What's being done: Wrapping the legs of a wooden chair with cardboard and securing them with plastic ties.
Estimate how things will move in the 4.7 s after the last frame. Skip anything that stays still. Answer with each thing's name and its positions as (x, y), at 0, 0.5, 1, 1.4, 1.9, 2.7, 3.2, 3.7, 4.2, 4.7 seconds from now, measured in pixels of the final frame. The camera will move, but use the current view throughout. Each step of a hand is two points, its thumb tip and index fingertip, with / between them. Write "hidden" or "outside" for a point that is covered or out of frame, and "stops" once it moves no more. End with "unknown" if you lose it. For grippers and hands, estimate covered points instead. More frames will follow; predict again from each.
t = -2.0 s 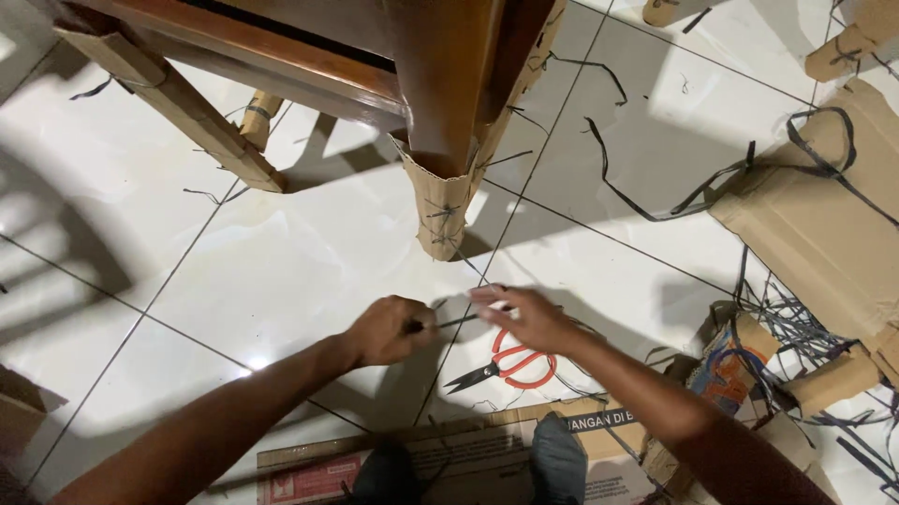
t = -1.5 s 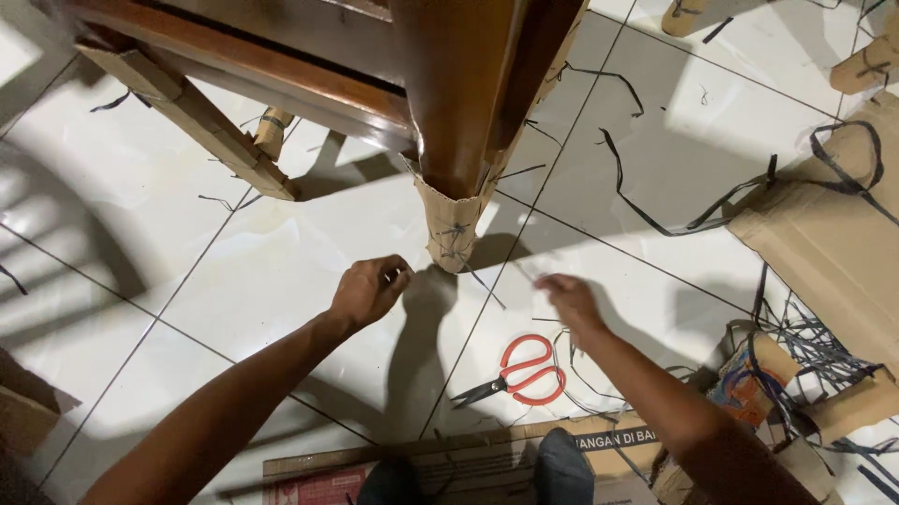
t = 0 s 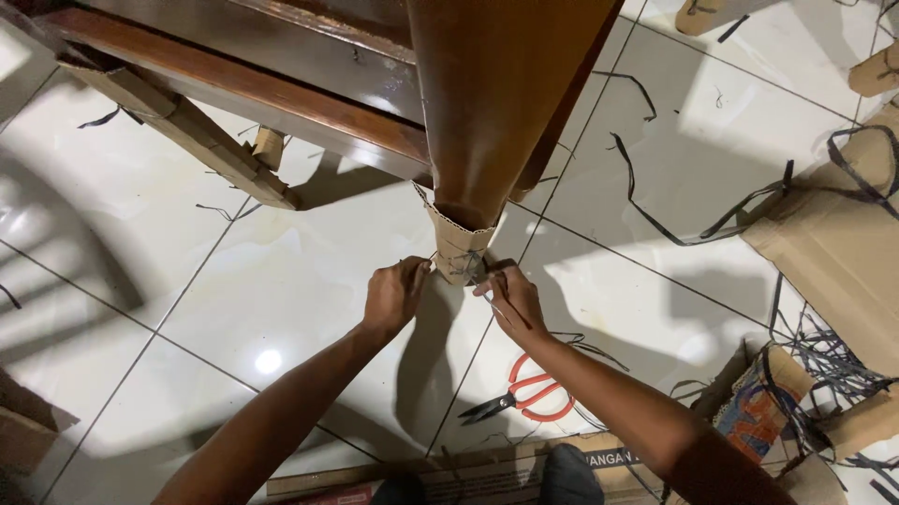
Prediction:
black plastic tie: (464, 276) (475, 285) (459, 281) (459, 291) (463, 265) (456, 277) (460, 287) (458, 292) (455, 291) (446, 286)
left hand: (425, 265)/(429, 266) (438, 289)/(448, 294) (438, 312)/(447, 316) (453, 311)/(461, 311) (396, 254)/(409, 258) (428, 299)/(440, 291) (451, 308)/(463, 294) (463, 308)/(471, 302) (457, 306)/(461, 313) (448, 310)/(449, 320)
right hand: (496, 277)/(489, 276) (478, 313)/(476, 320) (482, 297)/(473, 289) (482, 300)/(474, 295) (511, 255)/(507, 263) (493, 308)/(477, 302) (475, 310)/(468, 306) (469, 325)/(466, 322) (467, 308)/(469, 304) (440, 295)/(441, 289)

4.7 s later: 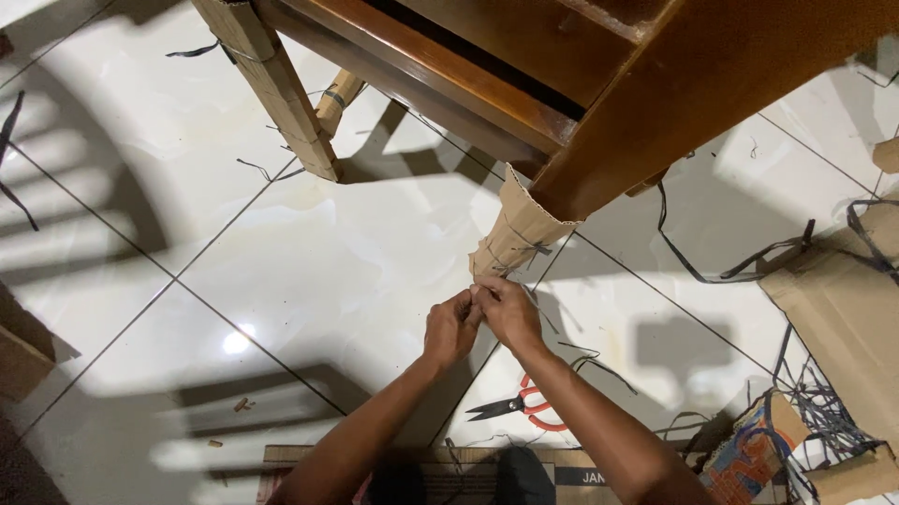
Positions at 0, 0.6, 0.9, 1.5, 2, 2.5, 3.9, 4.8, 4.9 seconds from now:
black plastic tie: (480, 282) (486, 288) (486, 285) (490, 283) (484, 284) (490, 285) (509, 279) stops
left hand: (479, 306)/(479, 316) (479, 302)/(475, 303) (480, 292)/(481, 294) (477, 282)/(478, 283) (482, 297)/(477, 282) (484, 298)/(483, 300) (477, 282)/(483, 287) (483, 292)/(477, 301) (478, 286)/(473, 296)
right hand: (474, 290)/(474, 285) (497, 291)/(495, 290) (491, 296)/(487, 289) (494, 293)/(493, 295) (495, 298)/(491, 291) (500, 303)/(501, 292) (520, 283)/(520, 277) (524, 292)/(519, 292) (523, 287)/(523, 288)

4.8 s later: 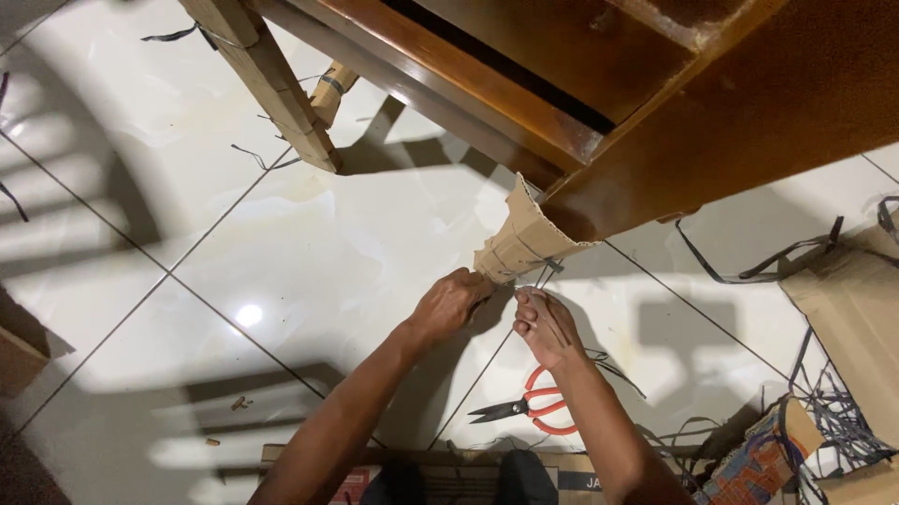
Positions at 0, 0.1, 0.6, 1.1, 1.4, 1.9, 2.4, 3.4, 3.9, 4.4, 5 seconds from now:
left hand: (486, 295)/(480, 304) (481, 289)/(475, 299) (490, 294)/(483, 301) (494, 307)/(493, 307) (492, 305)/(500, 303) (493, 300)/(493, 309) (507, 302)/(505, 314) (500, 301)/(499, 314) (495, 300)/(490, 310) (494, 296)/(492, 309) (476, 299)/(478, 306)
right hand: (529, 294)/(524, 293) (528, 287)/(528, 289) (530, 280)/(527, 279) (524, 285)/(517, 284) (520, 285)/(511, 283) (520, 301)/(514, 302) (515, 308)/(507, 305) (514, 301)/(510, 314) (521, 286)/(514, 286) (521, 286)/(524, 285) (503, 295)/(504, 291)

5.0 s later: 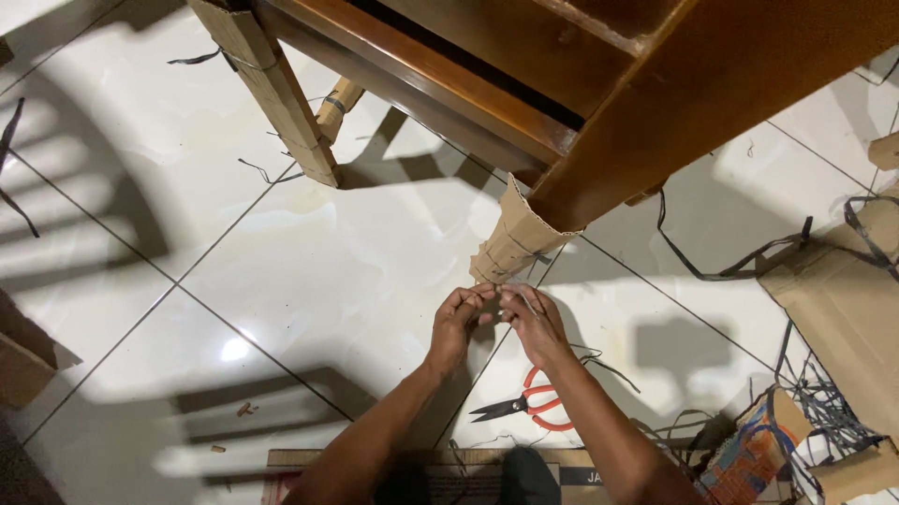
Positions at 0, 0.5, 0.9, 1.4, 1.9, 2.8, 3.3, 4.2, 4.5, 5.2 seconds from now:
left hand: (475, 298)/(477, 304) (484, 307)/(488, 318) (488, 290)/(488, 296) (485, 288)/(486, 295) (486, 289)/(489, 291) (487, 290)/(488, 294) (486, 293)/(485, 297) (484, 296)/(490, 289) stops

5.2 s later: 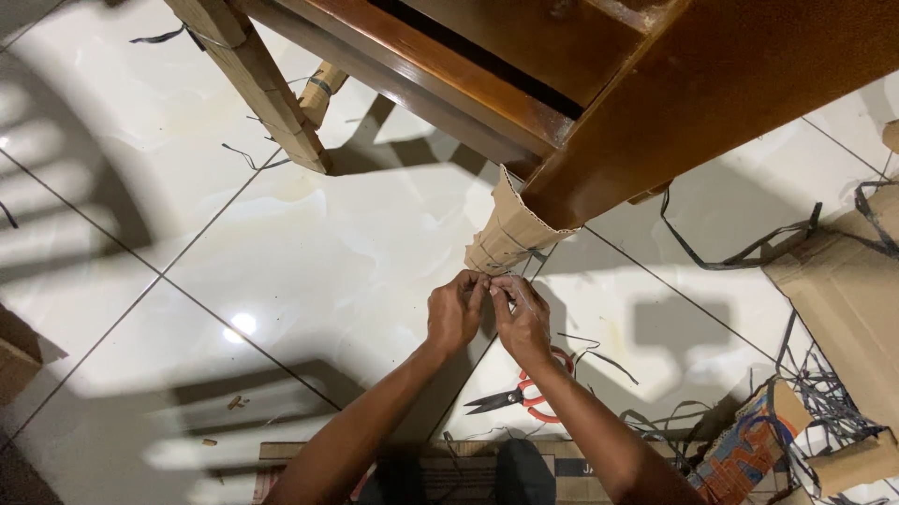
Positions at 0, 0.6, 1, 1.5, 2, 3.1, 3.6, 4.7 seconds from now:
right hand: (496, 287)/(494, 283) (500, 291)/(498, 286) (508, 295)/(507, 294) (515, 285)/(513, 289) (501, 299)/(500, 295) (511, 284)/(505, 286) (503, 300)/(500, 297) (496, 317)/(489, 311)

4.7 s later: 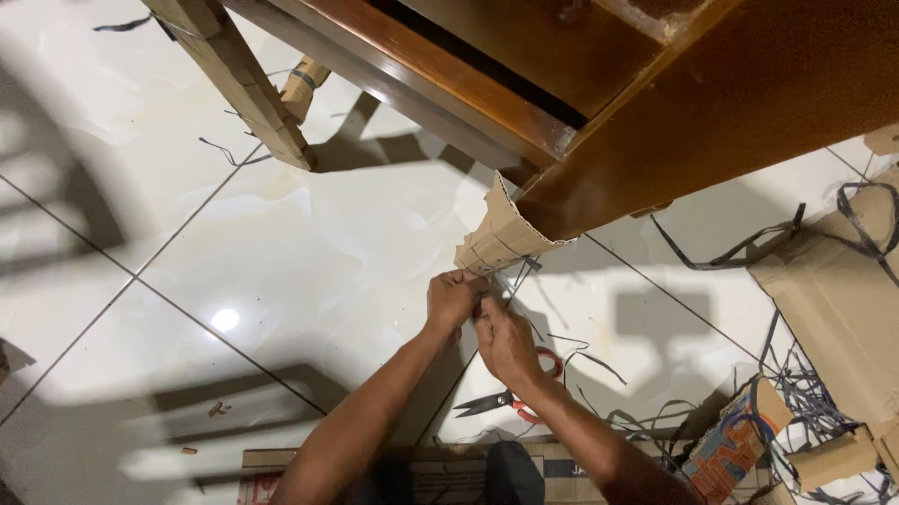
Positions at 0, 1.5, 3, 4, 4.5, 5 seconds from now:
wooden chair with cardboard-wrapped legs: (542, 79) (519, 21) (327, 36) outside (427, 6) outside
left hand: (486, 289)/(487, 293) (491, 284)/(474, 221) (351, 263)/(293, 254) (286, 191)/(234, 172) (212, 83)/(176, 67) (423, 248)/(427, 224)
right hand: (486, 318)/(480, 312) (530, 254)/(526, 226) (603, 137)/(676, 122) (635, 169)/(635, 152) (490, 265)/(527, 240) (485, 261)/(501, 254)

